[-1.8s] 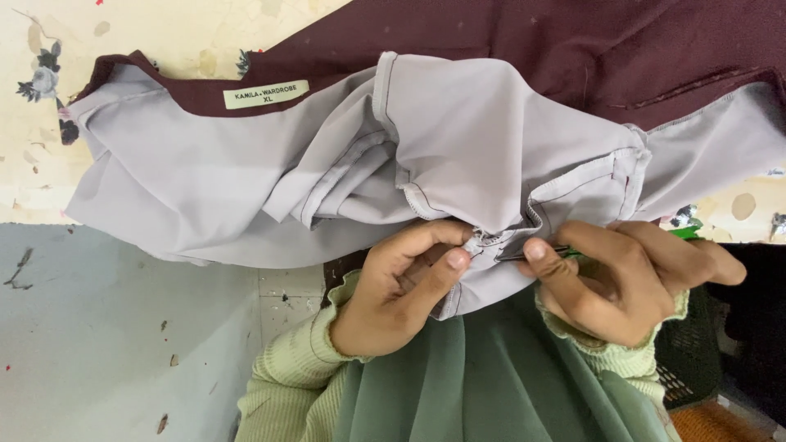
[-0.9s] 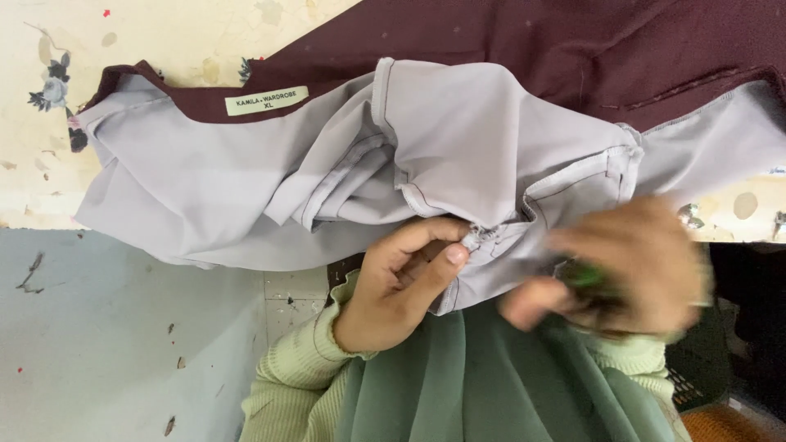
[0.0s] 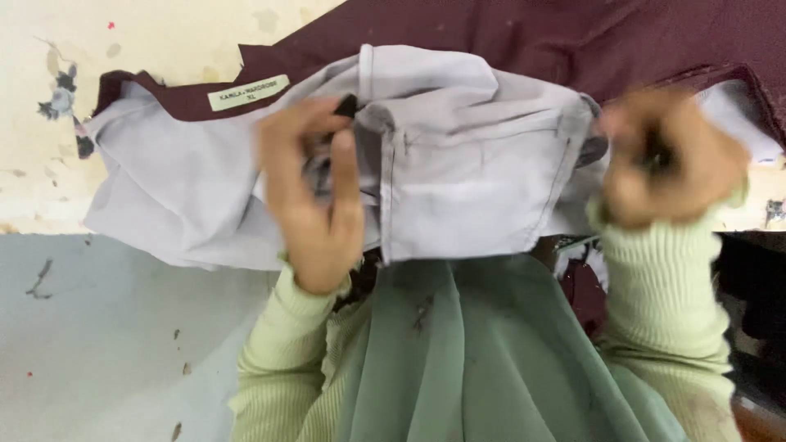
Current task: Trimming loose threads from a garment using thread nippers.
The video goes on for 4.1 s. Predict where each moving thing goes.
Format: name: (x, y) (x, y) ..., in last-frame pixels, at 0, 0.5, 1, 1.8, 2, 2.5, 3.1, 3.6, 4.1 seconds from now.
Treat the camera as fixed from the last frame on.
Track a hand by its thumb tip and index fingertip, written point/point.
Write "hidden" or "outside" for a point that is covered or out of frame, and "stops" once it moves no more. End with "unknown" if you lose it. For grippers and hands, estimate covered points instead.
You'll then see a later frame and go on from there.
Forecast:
lilac and maroon garment: (430, 153) (417, 104) (369, 100) (329, 101) (331, 105) (338, 118) (344, 119) (327, 119) (352, 98)
green thread nippers: (657, 153) (500, 40) (475, 44) (489, 12) (497, 152) (466, 197) (460, 203) (500, 182) hidden
left hand: (360, 169)/(355, 126) (431, 169)/outside (340, 23)/outside (360, 147)/(365, 140) (360, 161)/(369, 153) (377, 189)/(383, 183) (386, 201)/(397, 180) (361, 200)/(379, 177) (289, 177)/(290, 163)
right hand: (663, 157)/(670, 107) (509, 39)/outside (473, 47)/(420, 8) outside (452, 135)/(440, 125) (412, 198)/(418, 197) (416, 185)/(407, 171) (473, 203)/(450, 172) (747, 147)/(718, 170)

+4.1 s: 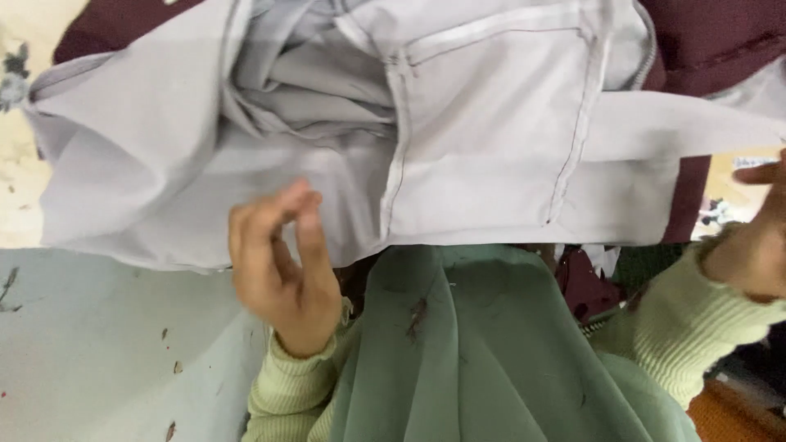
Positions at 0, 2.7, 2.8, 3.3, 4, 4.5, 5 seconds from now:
lilac and maroon garment: (381, 110) (415, 102) (415, 102) (468, 170) (460, 194) (458, 191) (456, 199)
green thread nippers: hidden hidden hidden (617, 308) (587, 324) (569, 307) (663, 257)
left hand: (303, 209)/(303, 191) (107, 118)/(119, 104) (151, 131)/(166, 110) (458, 248)/(456, 241) (493, 284)/(482, 256) (499, 289)/(500, 266) (499, 305)/(480, 275)

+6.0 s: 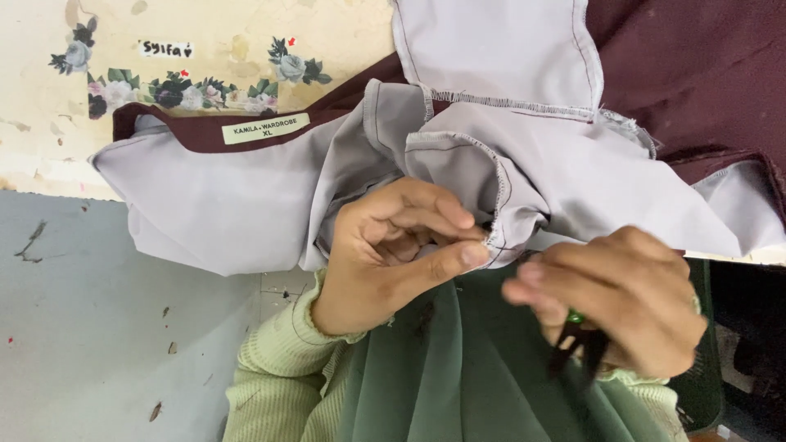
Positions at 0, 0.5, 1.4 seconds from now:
lilac and maroon garment: (442, 150) (444, 151) (548, 181)
left hand: (477, 259)/(467, 222) (493, 264)/(487, 222) (451, 235)/(466, 184)
right hand: (510, 305)/(535, 270) (539, 276)/(549, 282) (784, 253)/outside

